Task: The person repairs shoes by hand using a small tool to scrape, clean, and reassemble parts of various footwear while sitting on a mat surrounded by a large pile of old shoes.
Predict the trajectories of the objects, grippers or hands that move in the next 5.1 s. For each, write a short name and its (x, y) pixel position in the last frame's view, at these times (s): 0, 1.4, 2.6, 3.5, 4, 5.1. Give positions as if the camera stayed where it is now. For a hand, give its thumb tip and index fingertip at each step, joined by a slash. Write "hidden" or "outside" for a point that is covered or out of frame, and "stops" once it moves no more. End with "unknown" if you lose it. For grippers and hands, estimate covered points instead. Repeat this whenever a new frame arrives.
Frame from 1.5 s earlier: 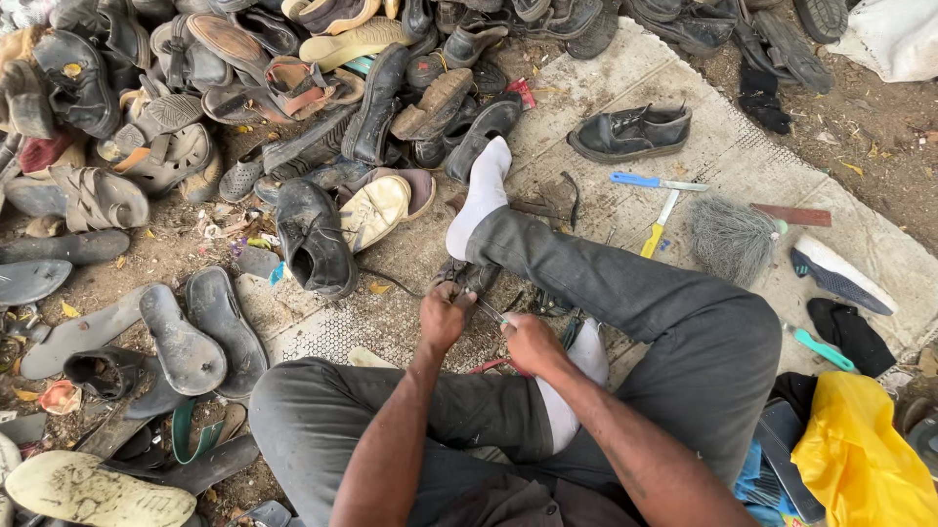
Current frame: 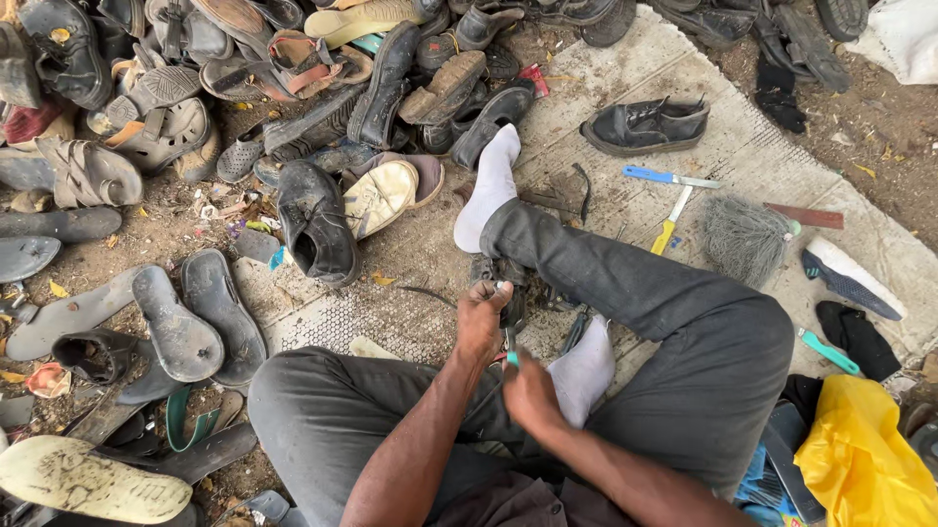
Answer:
teal-handled knife: (510, 348) (525, 348) (491, 339) (495, 303) (480, 311) (505, 325)
worn grey-brown shoe: (495, 284) (451, 307) (429, 299) (435, 277) (433, 279) (444, 277)
left hand: (510, 282)/(502, 292) (502, 328)/(496, 323) (451, 266)/(446, 286) (456, 278)/(452, 270) (452, 278)/(445, 275) (481, 282)/(447, 277)
right hand: (507, 361)/(509, 356) (516, 358)/(519, 335) (492, 350)/(492, 339) (501, 313)/(498, 293) (486, 324)/(484, 299) (508, 330)/(502, 311)

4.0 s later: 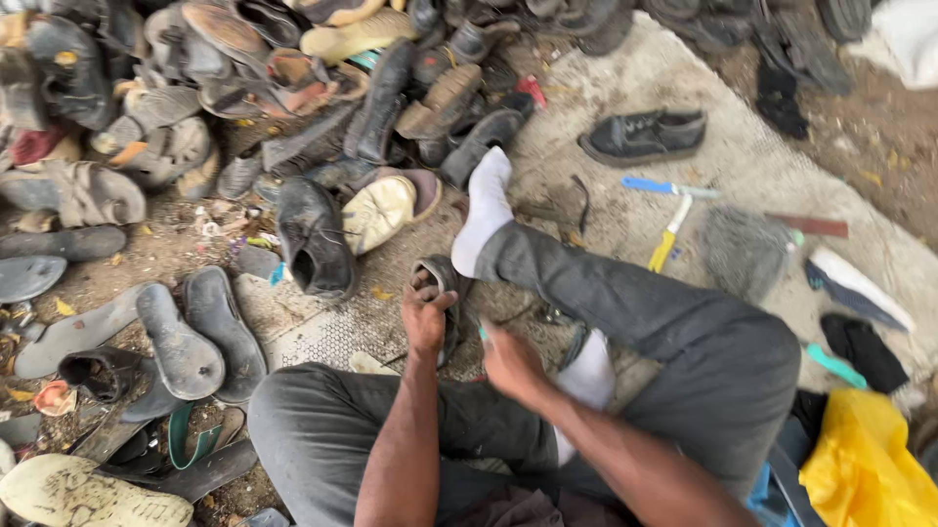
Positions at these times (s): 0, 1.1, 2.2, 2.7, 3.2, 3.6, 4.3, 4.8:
teal-handled knife: (482, 331) (507, 345) (522, 387) (527, 403) (523, 393) (512, 383) (493, 326) hidden
worn grey-brown shoe: (435, 297) (447, 297) (467, 311) (476, 309) (477, 306) (474, 304) (455, 323) (450, 326)
left hand: (454, 297)/(447, 294) (484, 302)/(449, 296) (466, 301)/(451, 309) (465, 299)/(457, 307) (455, 301)/(458, 302) (448, 301)/(454, 299) (447, 316)/(443, 287) (454, 309)/(443, 314)
right hand: (488, 344)/(486, 319) (510, 350)/(504, 330) (529, 406)/(520, 371) (531, 420)/(527, 382) (522, 417)/(529, 376) (501, 402)/(513, 365) (500, 335)/(497, 310) (486, 327)/(474, 304)

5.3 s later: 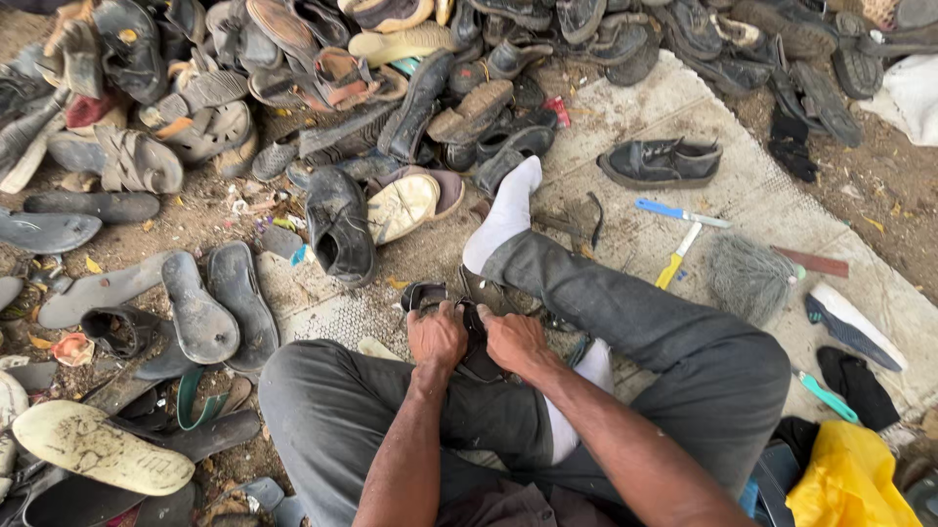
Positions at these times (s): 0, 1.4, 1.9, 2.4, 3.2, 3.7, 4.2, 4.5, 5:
teal-handled knife: hidden (518, 354) (547, 335) (497, 331) (569, 304) (556, 261) (508, 263) (520, 316) (572, 361)
worn grey-brown shoe: (457, 322) (435, 317) (377, 298) hidden hidden hidden hidden hidden hidden
dark detached shoe sole: hidden (497, 324) (497, 324) (488, 323) (519, 340) hidden hidden hidden hidden
cream canvas shoe: (402, 208) (402, 208) (402, 208) (402, 208) (402, 208) (407, 195) (451, 275) (431, 301) (366, 287)
dusty black lace-up shoe: (339, 224) (339, 224) (339, 224) (339, 224) (318, 213) (334, 244) stops
left hand: (459, 309)/(452, 316) (483, 303)/(432, 307) (362, 320)/(360, 313) (150, 407)/(147, 389) (374, 262)/(359, 252) (442, 199)/(425, 182) (461, 280)/(457, 271) (387, 256)/(386, 259) (323, 249)/(319, 260)
right hand: (495, 329)/(485, 306) (520, 359)/(517, 339) (541, 349)/(546, 330) (492, 349)/(517, 347) (589, 364)/(570, 349) (547, 290)/(544, 293) (478, 277)/(492, 283) (494, 338)/(503, 336) (534, 385)/(537, 367)

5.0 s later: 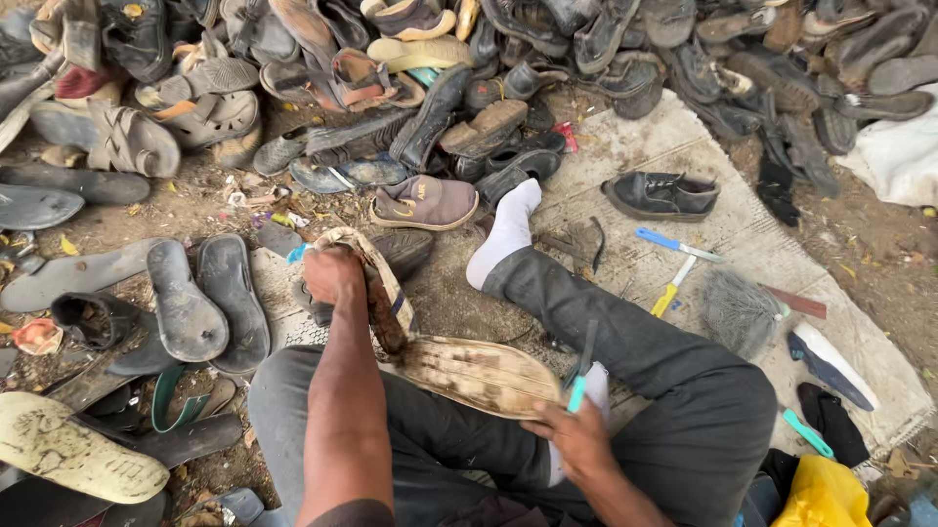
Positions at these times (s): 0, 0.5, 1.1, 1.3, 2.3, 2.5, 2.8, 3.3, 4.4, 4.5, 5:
teal-handled knife: (580, 381) (716, 445) outside (709, 195) (522, 340) (537, 333) (532, 333) (532, 326) (527, 347) (526, 352) (454, 307)
cream canvas shoe: (374, 290) (365, 271) (406, 302) (417, 308) hidden hidden hidden hidden hidden hidden hidden
tan detached shoe sole: (476, 376) (584, 411) hidden hidden hidden outside stops
dusty black lace-up shoe: (399, 256) (399, 256) (399, 256) (399, 256) (399, 256) (399, 256) (419, 253) (462, 314) (468, 323) (469, 322) (475, 304)
left hand: (334, 248)/(329, 258) (316, 233)/(313, 247) (374, 255)/(382, 256) (382, 257)/(388, 259) (285, 321)/(264, 315) (359, 293)/(341, 238) (357, 292)/(340, 266) (400, 295)/(380, 293) (430, 313)/(429, 310) (431, 313)/(429, 310) (436, 320)/(434, 323)
right hand: (543, 401)/(544, 384) (682, 456)/(688, 453) (912, 80)/(888, 75) (680, 213)/(665, 217) (518, 348)/(515, 364) (536, 339)/(529, 362) (531, 339)/(527, 362) (532, 340)/(526, 353) (527, 359)/(533, 355) (525, 360)/(530, 354) (471, 323)/(470, 303)

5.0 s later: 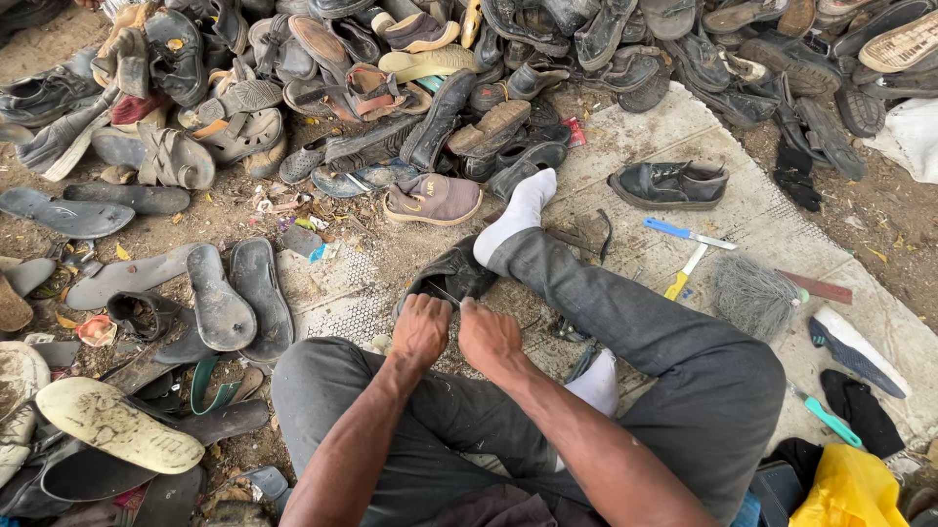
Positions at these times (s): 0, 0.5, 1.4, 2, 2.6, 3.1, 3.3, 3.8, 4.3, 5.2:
teal-handled knife: (457, 303) (469, 321) (474, 349) (470, 374) (508, 380) (529, 377) (529, 381) (532, 394) (524, 361) (532, 366)
dusty black lace-up shoe: (447, 281) (445, 276) (455, 281) (458, 282) (479, 287) (501, 290) (505, 297) (515, 299) (515, 292) (531, 306)
left hand: (442, 316)/(440, 319) (440, 321)/(441, 318) (446, 305)/(439, 304) (451, 310)/(446, 308) (492, 311)/(491, 318) (520, 314)/(520, 320) (520, 313)/(520, 318) (526, 311)/(524, 315) (529, 300)/(526, 304) (523, 338)/(520, 335)
right hand: (474, 317)/(473, 299) (481, 341)/(478, 322) (487, 364)/(483, 343) (476, 382)/(473, 380) (507, 395)/(507, 400) (527, 390)/(523, 395) (526, 393)/(526, 380) (528, 411)/(521, 410) (521, 374)/(520, 365) (524, 368)/(519, 373)

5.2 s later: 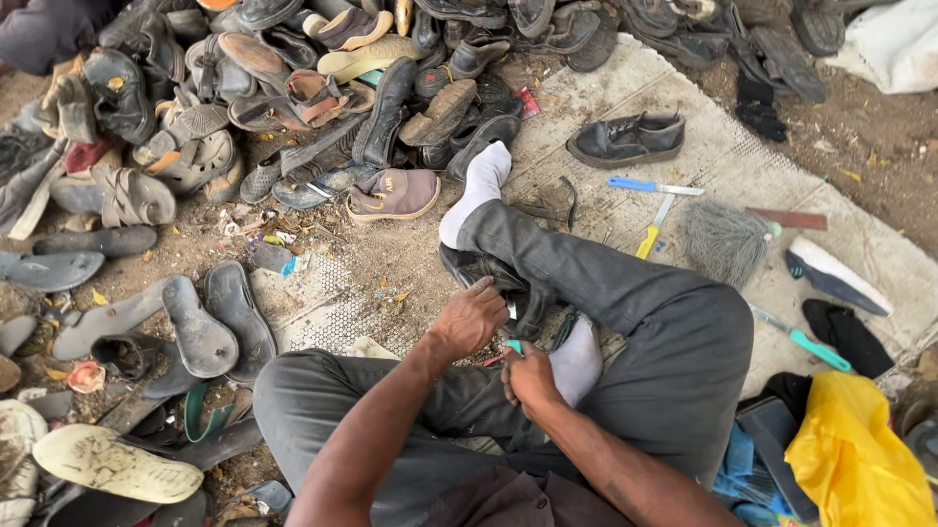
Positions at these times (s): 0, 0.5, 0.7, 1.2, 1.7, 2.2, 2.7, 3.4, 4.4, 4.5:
teal-handled knife: (513, 346) (494, 292) (486, 289) (486, 310) (498, 305) (483, 280) (494, 317) (491, 356) (477, 259) (479, 259)
dusty black lace-up shoe: (495, 288) (416, 316) (416, 316) (417, 313) (444, 290) (459, 285) (454, 286) (447, 293) (450, 282) (450, 279)
left hand: (497, 321)/(495, 318) (479, 290)/(471, 295) (472, 280)/(465, 282) (464, 275)/(459, 276) (464, 247)/(454, 261) (472, 275)/(454, 286) (461, 273)/(439, 284) (460, 270)/(443, 276) (449, 276)/(443, 290) (449, 276)/(443, 290)
right hand: (505, 350)/(501, 355) (498, 301)/(498, 301) (489, 296)/(491, 293) (485, 323)/(488, 329) (501, 313)/(502, 312) (484, 283)/(489, 284) (495, 325)/(501, 322) (494, 364)/(495, 353) (483, 266)/(490, 272) (485, 268)/(493, 275)

